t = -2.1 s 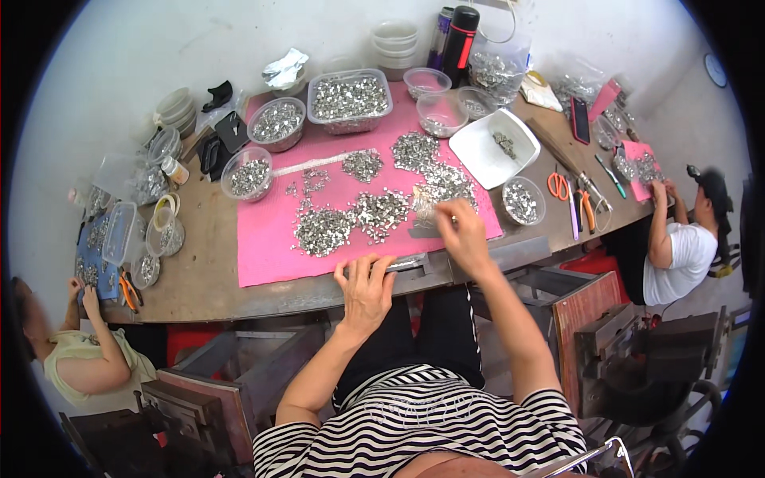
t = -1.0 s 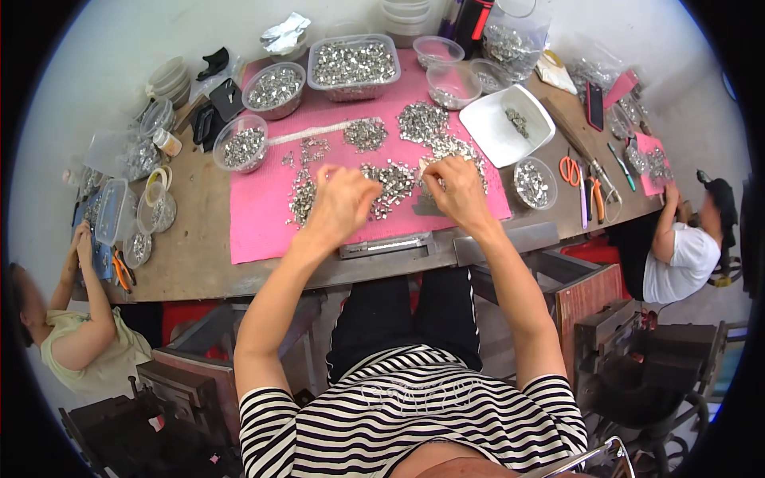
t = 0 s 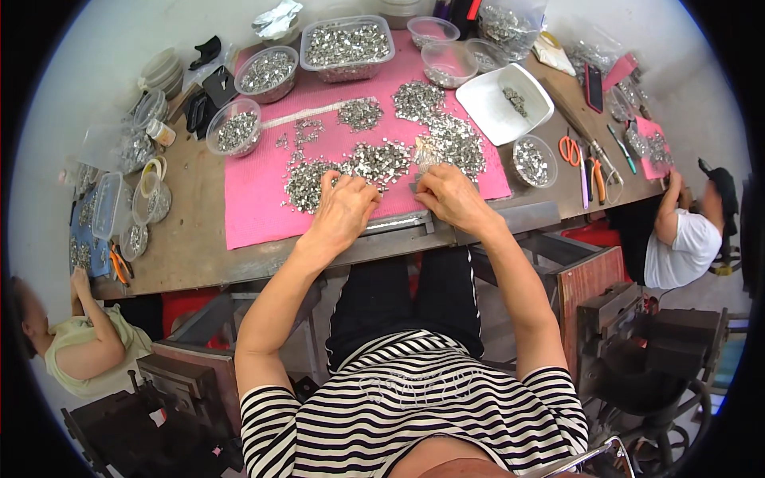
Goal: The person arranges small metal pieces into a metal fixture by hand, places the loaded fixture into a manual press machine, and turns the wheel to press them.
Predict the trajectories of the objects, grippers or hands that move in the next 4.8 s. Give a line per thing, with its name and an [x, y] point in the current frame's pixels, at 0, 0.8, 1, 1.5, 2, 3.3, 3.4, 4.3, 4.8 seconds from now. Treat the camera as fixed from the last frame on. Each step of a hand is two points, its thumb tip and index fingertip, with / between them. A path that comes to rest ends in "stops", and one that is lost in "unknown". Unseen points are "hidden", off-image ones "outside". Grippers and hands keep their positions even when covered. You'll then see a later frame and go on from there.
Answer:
left hand: [373, 203]/[374, 200] [403, 220]/[403, 214] [403, 220]/[403, 215] [406, 224]/[405, 217] [357, 131]/[348, 130] [385, 202]/[391, 197] [385, 206]/[391, 200] [385, 201]/[384, 198] [394, 223]/[392, 218]
right hand: [418, 196]/[422, 191] [419, 218]/[422, 212] [421, 221]/[421, 215] [428, 214]/[425, 207] [377, 128]/[380, 123] [417, 199]/[417, 193] [416, 211]/[416, 205] [440, 183]/[438, 180] [432, 190]/[440, 189]

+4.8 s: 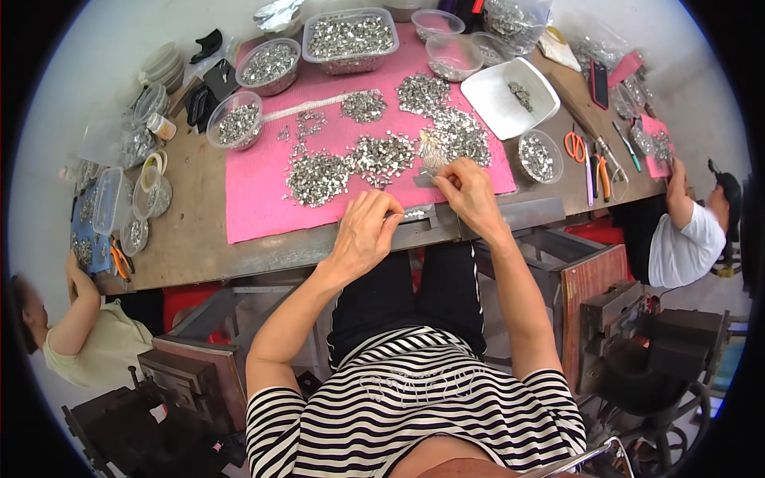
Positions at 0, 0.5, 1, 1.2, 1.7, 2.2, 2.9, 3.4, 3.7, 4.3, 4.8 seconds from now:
left hand: [397, 216]/[395, 211] [398, 216]/[398, 210] [416, 182]/[419, 176] [429, 171]/[433, 171] [418, 179]/[421, 176] [383, 193]/[390, 185] [392, 213]/[391, 208] [395, 212]/[392, 209] stops
right hand: [435, 184]/[444, 183] [446, 186]/[449, 183] [451, 181]/[453, 180] [455, 180]/[456, 179] [454, 177]/[455, 174] [437, 176]/[435, 172] [420, 210]/[424, 206] [420, 210]/[423, 205] [421, 211]/[417, 206] [431, 199]/[427, 195] [431, 199]/[426, 194]

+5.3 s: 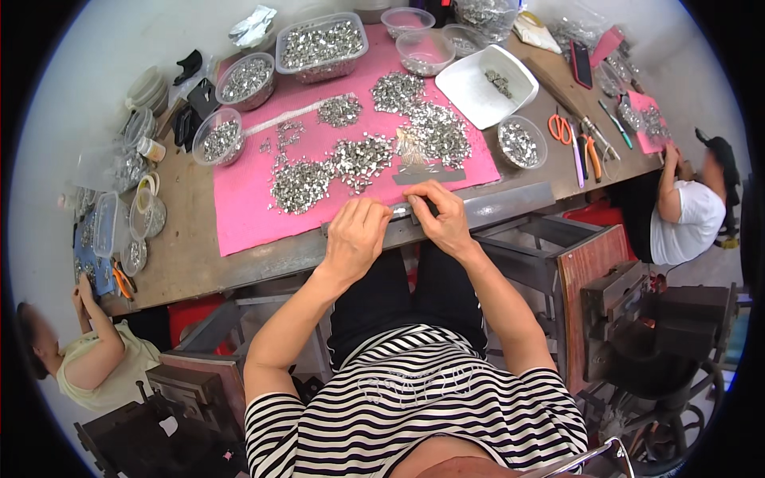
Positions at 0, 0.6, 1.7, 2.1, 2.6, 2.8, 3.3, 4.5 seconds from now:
left hand: [386, 217]/[384, 212] [386, 221]/[384, 203] [385, 222]/[379, 199] [383, 221]/[378, 196] [297, 165]/[295, 162] [286, 140]/[283, 126] [301, 142]/[305, 131] [335, 196]/[334, 190]
right hand: [413, 196]/[409, 191] [407, 164]/[411, 159] [400, 207]/[400, 203] [399, 211]/[397, 206] [389, 176]/[383, 170] [340, 131]/[336, 129] [315, 129]/[319, 127] [391, 185]/[392, 181]

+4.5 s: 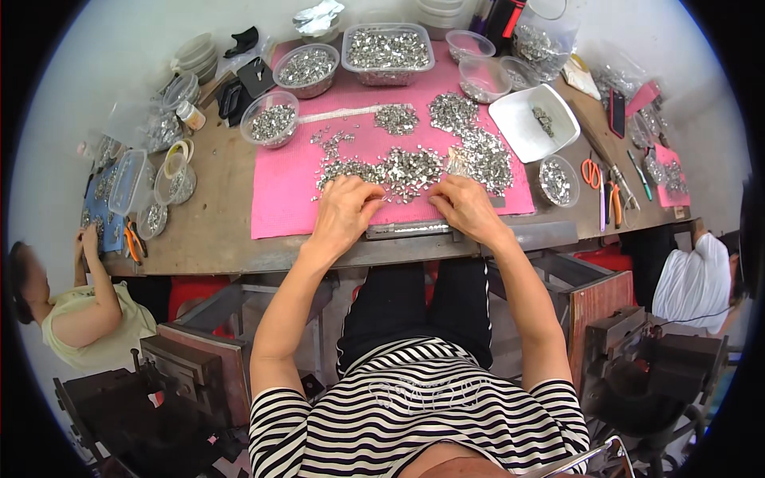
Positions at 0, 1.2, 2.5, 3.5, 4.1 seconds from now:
left hand: [378, 200]/[378, 194] [388, 205]/[385, 201] [396, 232]/[395, 227] [383, 197]/[380, 195] [377, 192]/[374, 189]
right hand: [433, 200]/[434, 196] [429, 212]/[432, 206] [435, 196]/[437, 192] [414, 227]/[415, 223] [412, 207]/[411, 202]

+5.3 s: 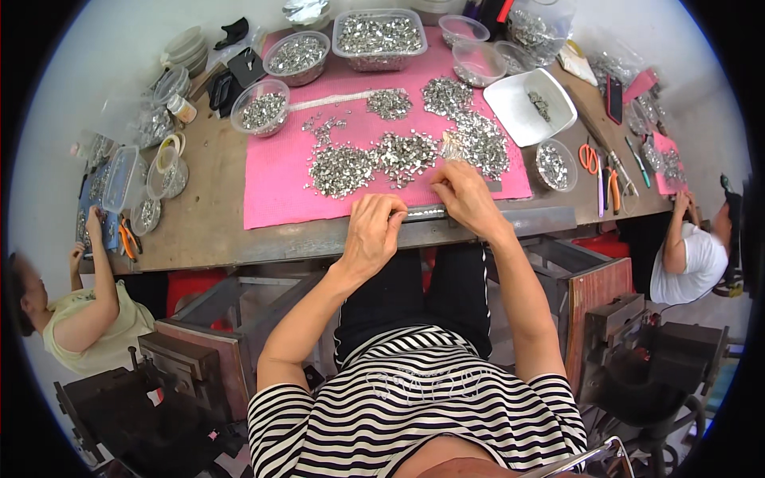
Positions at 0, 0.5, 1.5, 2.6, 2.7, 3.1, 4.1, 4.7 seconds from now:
left hand: [400, 213]/[400, 210] [403, 218]/[404, 211] [370, 178]/[367, 175] [379, 188]/[380, 183] [382, 192]/[383, 187] [405, 206]/[404, 203] [413, 213]/[413, 207] [402, 229]/[400, 192]
right hand: [434, 188]/[436, 181] [423, 210]/[424, 204] [383, 169]/[383, 165] [431, 186]/[434, 180] [434, 189]/[437, 183] [425, 212]/[428, 206] [443, 206]/[443, 196] [438, 213]/[436, 197]

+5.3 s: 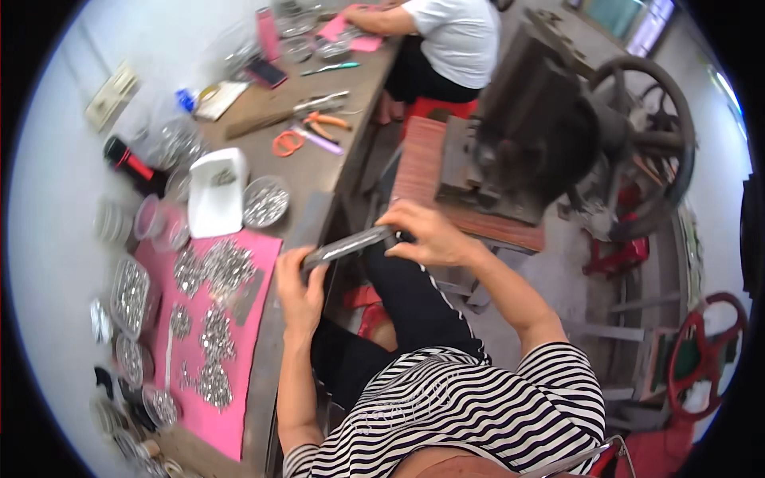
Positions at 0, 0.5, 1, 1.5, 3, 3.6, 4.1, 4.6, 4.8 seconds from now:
long dark metal fixture: [349, 246] [470, 169] [475, 170] [477, 169] [482, 155] [485, 172] [358, 245] [261, 337] [260, 337]
large dark press handwheel: [628, 141] [628, 141] [628, 141] [638, 146] [635, 141] [634, 149] [609, 162] stops
left hand: [322, 266]/[309, 249] [450, 145]/[456, 133] [471, 179]/[462, 152] [488, 209]/[468, 155] [487, 192]/[471, 144] [476, 180]/[474, 159] [356, 265]/[339, 253] [269, 354]/[255, 349] [265, 349]/[250, 342]
right hand: [391, 254]/[383, 226] [461, 208]/[488, 198] [650, 248]/[669, 256] [675, 177]/[679, 180] [662, 199]/[675, 200] [701, 110]/[711, 98] [398, 231]/[381, 209] [285, 314]/[261, 303] [283, 318]/[256, 302]

